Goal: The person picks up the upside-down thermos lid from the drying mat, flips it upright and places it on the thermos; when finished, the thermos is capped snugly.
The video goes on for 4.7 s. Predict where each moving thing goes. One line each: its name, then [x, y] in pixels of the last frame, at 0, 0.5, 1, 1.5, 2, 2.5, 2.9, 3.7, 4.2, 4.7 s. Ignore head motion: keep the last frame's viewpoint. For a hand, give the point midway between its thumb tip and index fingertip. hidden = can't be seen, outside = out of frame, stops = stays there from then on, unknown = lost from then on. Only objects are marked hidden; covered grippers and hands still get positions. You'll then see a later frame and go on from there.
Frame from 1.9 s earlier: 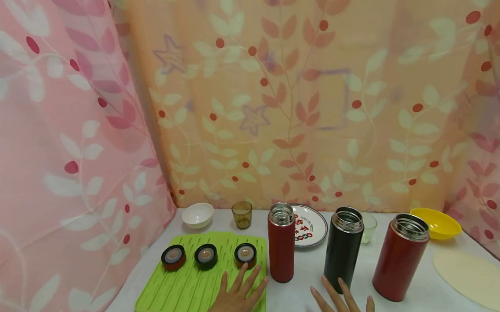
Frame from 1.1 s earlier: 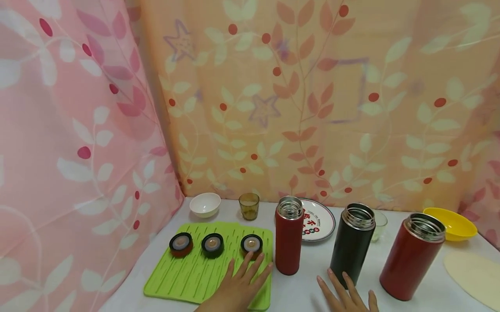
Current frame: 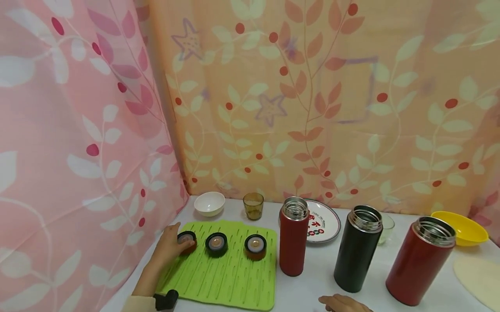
red thermos lid with steel top: [187, 243] [186, 241] [204, 231] [248, 247] [287, 254] [294, 253] [295, 249] [300, 254] [296, 252] [282, 198]
left hand: [184, 234] [183, 242] [205, 233] [250, 249] [288, 258] [288, 247] [286, 248] [290, 252] [291, 252] [276, 197]

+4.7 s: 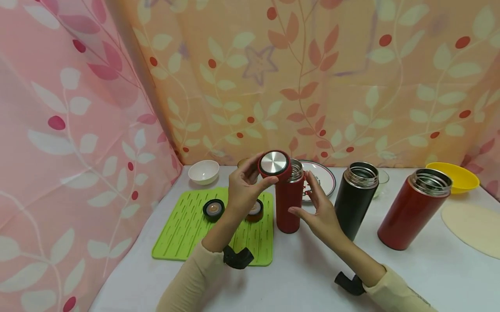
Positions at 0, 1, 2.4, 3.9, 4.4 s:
red thermos lid with steel top: [275, 166] [289, 163] stops
left hand: [269, 165] [285, 160] [284, 163] stops

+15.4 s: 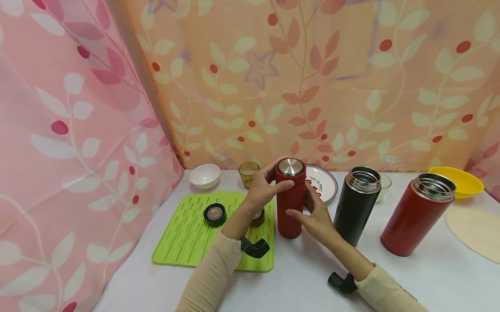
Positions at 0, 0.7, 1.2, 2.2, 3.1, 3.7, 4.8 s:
black thermos lid: [215, 215] [215, 215] [215, 215] [215, 215] [215, 215] [225, 205] [288, 208]
left hand: [291, 168] [290, 173] [288, 172] [238, 193] [213, 213] [224, 204] [287, 210]
right hand: [293, 195] [293, 196] [293, 195] [294, 195] [294, 195] [294, 196] [306, 203]

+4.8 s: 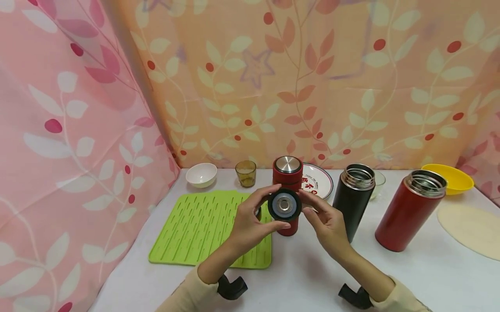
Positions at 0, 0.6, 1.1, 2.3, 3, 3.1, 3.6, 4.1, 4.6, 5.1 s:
black thermos lid: [284, 205] [293, 206] [298, 209] [294, 206] [335, 195] [341, 188] [357, 169] [362, 168] [360, 173] [360, 173]
left hand: [283, 207] [283, 199] [287, 211] [289, 205] [329, 191] [336, 185] [354, 165] [360, 164] [359, 167] [362, 168]
right hand: [302, 200] [306, 202] [310, 201] [343, 188] [362, 192] [359, 194] stops

